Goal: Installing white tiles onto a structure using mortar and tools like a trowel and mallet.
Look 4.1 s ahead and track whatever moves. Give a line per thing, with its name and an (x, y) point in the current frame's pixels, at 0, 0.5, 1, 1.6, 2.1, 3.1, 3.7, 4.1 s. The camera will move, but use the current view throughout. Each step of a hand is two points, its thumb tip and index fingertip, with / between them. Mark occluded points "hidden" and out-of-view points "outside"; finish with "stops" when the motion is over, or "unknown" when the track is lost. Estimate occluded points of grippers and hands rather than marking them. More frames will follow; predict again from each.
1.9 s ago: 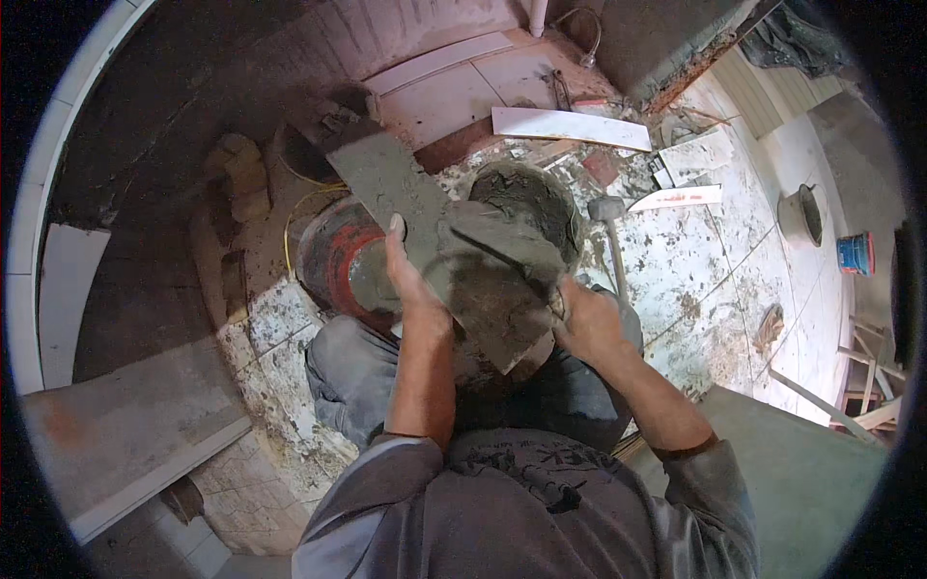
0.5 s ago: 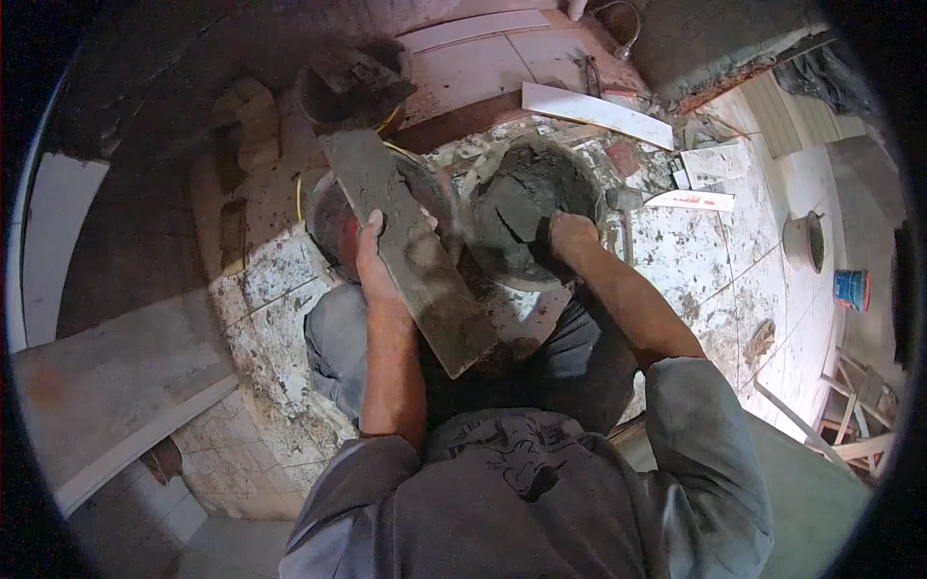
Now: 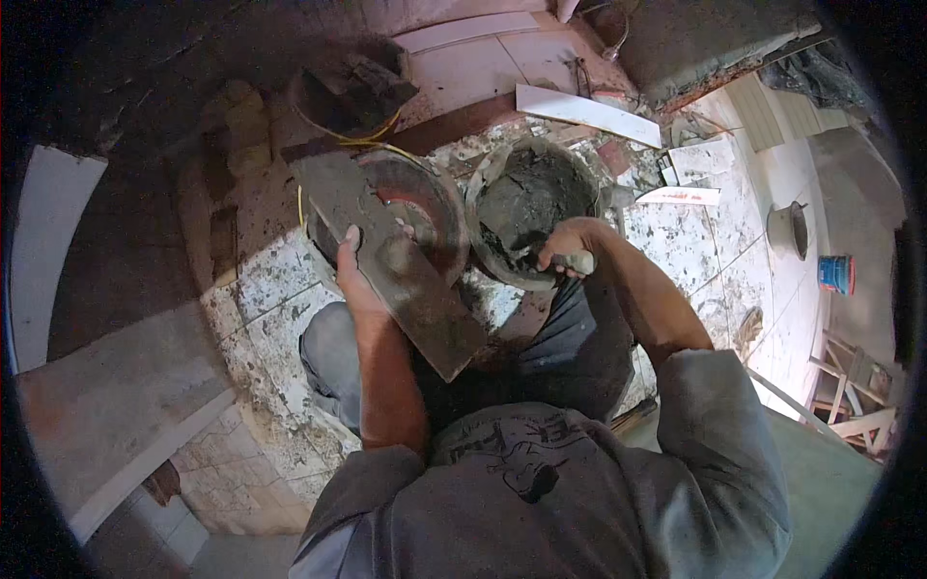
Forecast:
long white tile strip with mortared back: (388, 263) (393, 257) (373, 268) (344, 278) (348, 280) (348, 280) (340, 287) (331, 288)
wooden-handled trowel: (527, 246) (552, 217) outside outside outside (397, 87) outside (229, 48)
left hand: (350, 231)/(382, 213) (355, 224)/(379, 207) (332, 241)/(368, 223) (301, 256)/(331, 235) (310, 257)/(339, 236) (310, 255)/(340, 234) (304, 266)/(339, 250) (300, 266)/(331, 252)
right hand: (542, 267)/(547, 272) (590, 256)/(586, 264) (491, 98)/(501, 73) (399, 74)/(437, 54) (476, 81)/(491, 73) (428, 165)/(446, 149) (364, 101)/(408, 44) (260, 152)/(277, 125)

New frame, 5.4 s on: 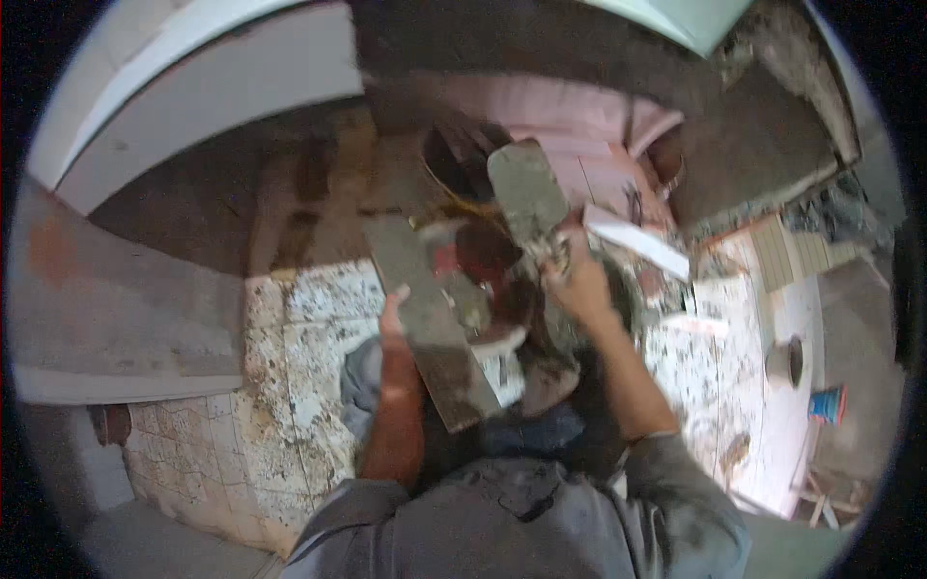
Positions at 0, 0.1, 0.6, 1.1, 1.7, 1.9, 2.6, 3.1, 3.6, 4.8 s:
long white tile strip with mortared back: (427, 321) (426, 325) (436, 335) (438, 328) (445, 325) (446, 323) (454, 317) (446, 309) (474, 306) (565, 81)
wooden-handled trowel: (533, 207) (576, 239) (586, 318) (575, 327) (580, 321) (598, 310) (566, 222) (599, 313) (599, 329) (599, 329)
left hand: (400, 290)/(425, 283) (400, 296)/(429, 293) (409, 298)/(438, 292) (419, 294)/(443, 287) (426, 291)/(451, 286) (433, 289)/(455, 282) (437, 285)/(464, 288) (416, 280)/(461, 276) (418, 276)/(474, 257) (500, 106)/(477, 105)
right hand: (546, 262)/(565, 243) (601, 284)/(610, 256) (618, 321)/(620, 310) (599, 324)/(601, 323) (625, 338)/(629, 328) (634, 341)/(634, 333) (607, 288)/(604, 258) (631, 334)/(636, 327) (565, 383)/(568, 339) (719, 140)/(711, 121)

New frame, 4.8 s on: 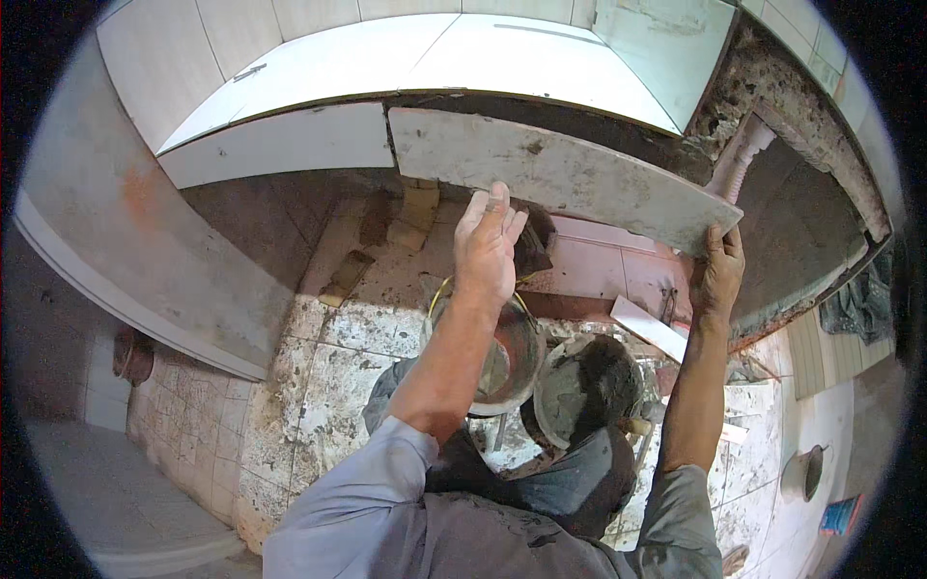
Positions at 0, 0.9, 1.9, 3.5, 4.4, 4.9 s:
long white tile strip with mortared back: (562, 171) (551, 151) (557, 147) hidden (556, 148) (560, 146)
rubber mallet: (650, 429) (650, 429) (650, 429) (650, 429) (736, 365) (484, 260)
left hand: (493, 190)/(491, 188) (493, 154)/(497, 166) (494, 139)/(494, 152) unknown
right hand: (714, 224)/(712, 207) (702, 183)/(709, 183) (697, 177)/(710, 183) (665, 488)/(664, 499) (715, 403)/(709, 412) (574, 289)/(604, 255)

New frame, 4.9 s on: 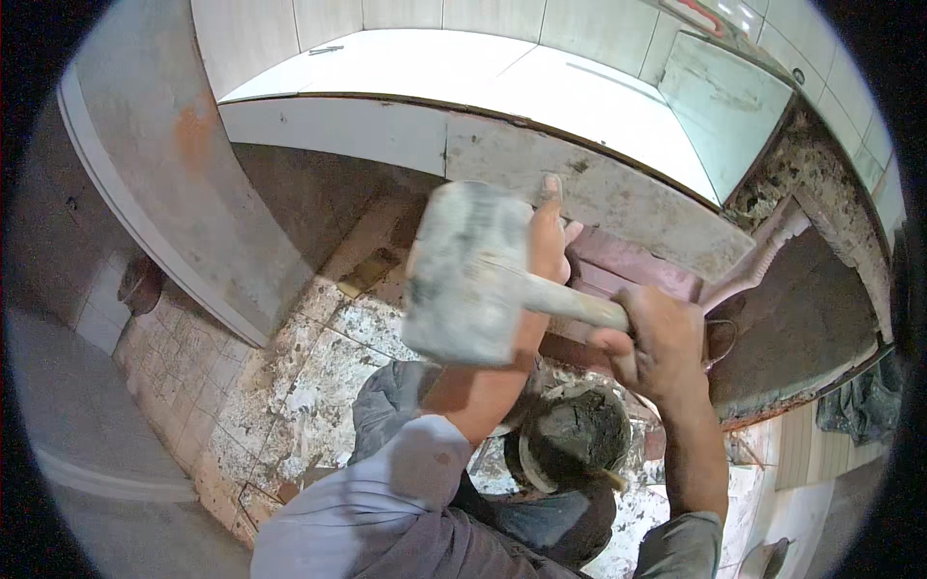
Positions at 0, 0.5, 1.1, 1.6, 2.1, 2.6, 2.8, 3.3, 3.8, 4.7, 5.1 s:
rubber mallet: (510, 285) (474, 246) (482, 199) (443, 230) (484, 195) (480, 195) (434, 240) (440, 230) (446, 200) (625, 327) (618, 258)
right hand: (589, 332)/(624, 306) (558, 268)/(597, 255) (564, 236)/(600, 219) (537, 256)/(563, 216) (547, 236)/(581, 208) (546, 230)/(584, 215) (536, 239)/(577, 215) (535, 250)/(570, 213) (530, 233)/(574, 216) (633, 358)/(643, 352) (632, 305)/(641, 310)

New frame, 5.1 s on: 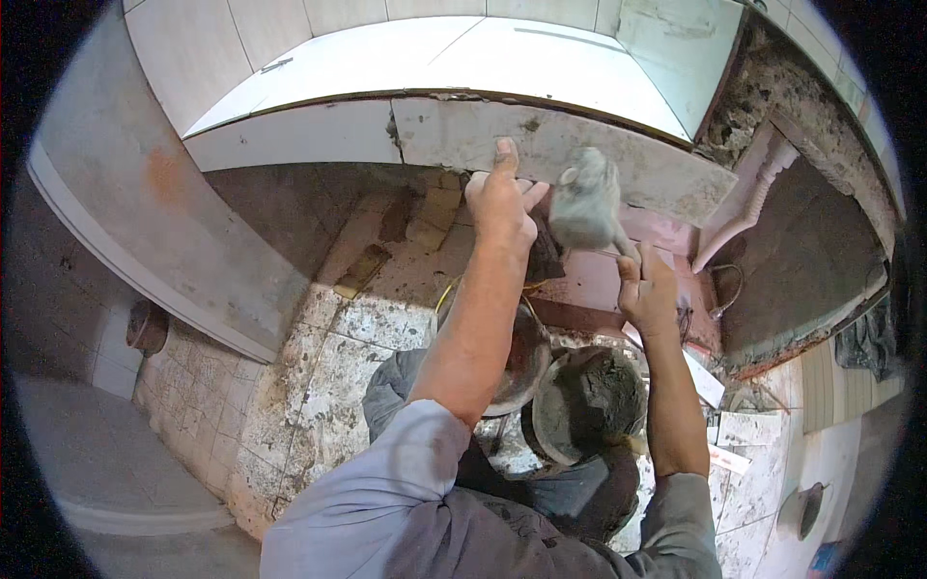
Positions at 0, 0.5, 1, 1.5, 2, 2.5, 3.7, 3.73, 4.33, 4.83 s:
rubber mallet: (598, 214) (579, 204) (592, 272) (605, 210) (586, 276) (583, 264) (577, 247) (573, 254) (583, 236) (599, 265)
left hand: (504, 138)/(508, 161) (497, 140)/(504, 156) (492, 140)/(500, 148) (489, 142)/(490, 147) (496, 137)/(498, 148) (500, 137)/(503, 153) (505, 138)/(508, 151) (506, 138)/(509, 151) (512, 137)/(513, 160) (508, 137)/(511, 149)
right hand: (618, 261)/(630, 265) (609, 261)/(625, 265) (616, 276)/(629, 275) (616, 272)/(631, 277) (612, 316)/(631, 312) (621, 304)/(641, 301) (618, 290)/(636, 286) (613, 297)/(632, 292) (618, 283)/(640, 283) (647, 294)/(666, 288)

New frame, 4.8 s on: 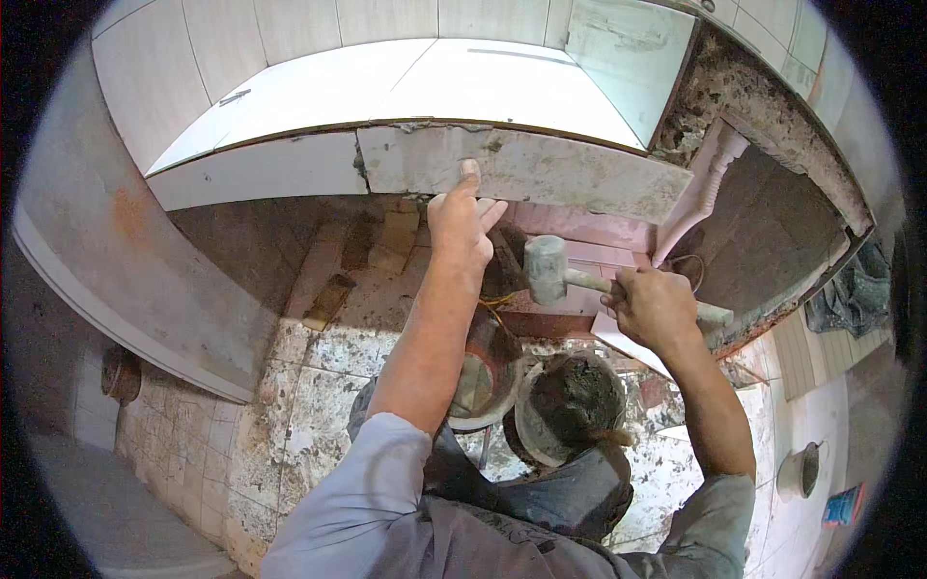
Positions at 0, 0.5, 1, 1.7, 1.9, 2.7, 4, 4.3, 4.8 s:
rubber mallet: (565, 274) (588, 279) (588, 286) (594, 261) (594, 254) (584, 270) (594, 118) (580, 90) (596, 72)
right hand: (614, 295)/(631, 287) (632, 308)/(650, 302) (634, 318)/(649, 310) (636, 299)/(654, 295) (632, 296)/(651, 292) (617, 320)/(631, 314) (633, 208)/(629, 225) (622, 122)/(634, 144) (636, 114)/(643, 137)

